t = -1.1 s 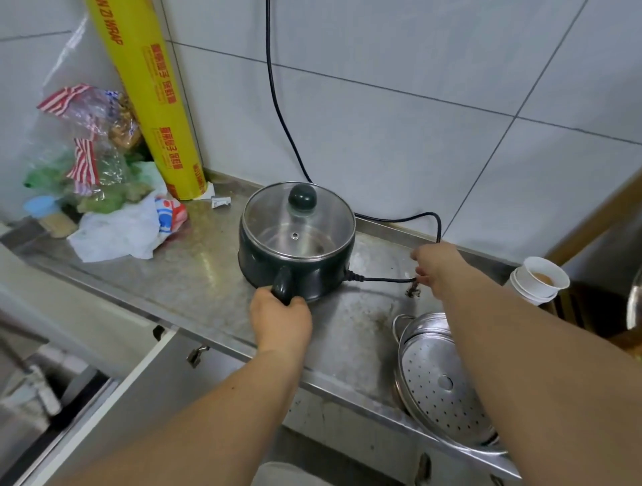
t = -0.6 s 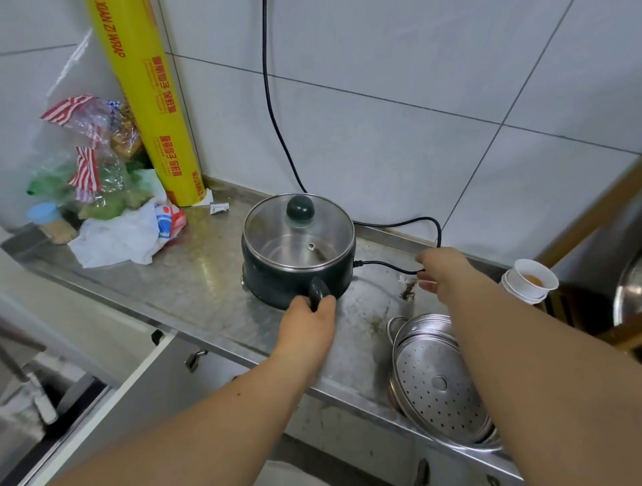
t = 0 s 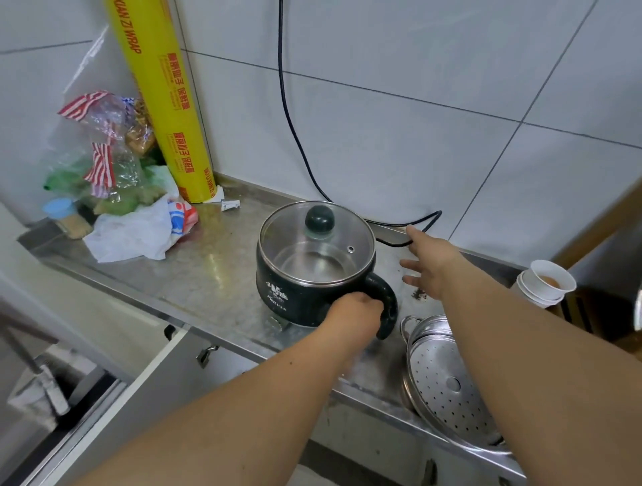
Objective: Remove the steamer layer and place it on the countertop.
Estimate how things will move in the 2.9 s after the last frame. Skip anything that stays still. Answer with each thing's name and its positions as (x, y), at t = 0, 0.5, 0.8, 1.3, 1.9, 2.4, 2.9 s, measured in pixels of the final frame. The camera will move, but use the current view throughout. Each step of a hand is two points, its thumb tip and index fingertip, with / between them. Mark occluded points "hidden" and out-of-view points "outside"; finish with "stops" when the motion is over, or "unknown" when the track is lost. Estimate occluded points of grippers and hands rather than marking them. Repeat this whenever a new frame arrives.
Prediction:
white cabinet door with black handle: (155, 396) (155, 396) (155, 396) (155, 396) outside outside outside
left hand: (376, 301)/(381, 309) (378, 336)/(381, 341) (279, 338)/(284, 354) (183, 359)/(198, 361) (127, 437)/(129, 418) (236, 474)/(239, 461) outside/(313, 481)
right hand: (405, 225)/(408, 236) (421, 250)/(420, 256) (426, 326)/(413, 323) (318, 399)/(316, 412) (287, 484)/(288, 462) outside outside

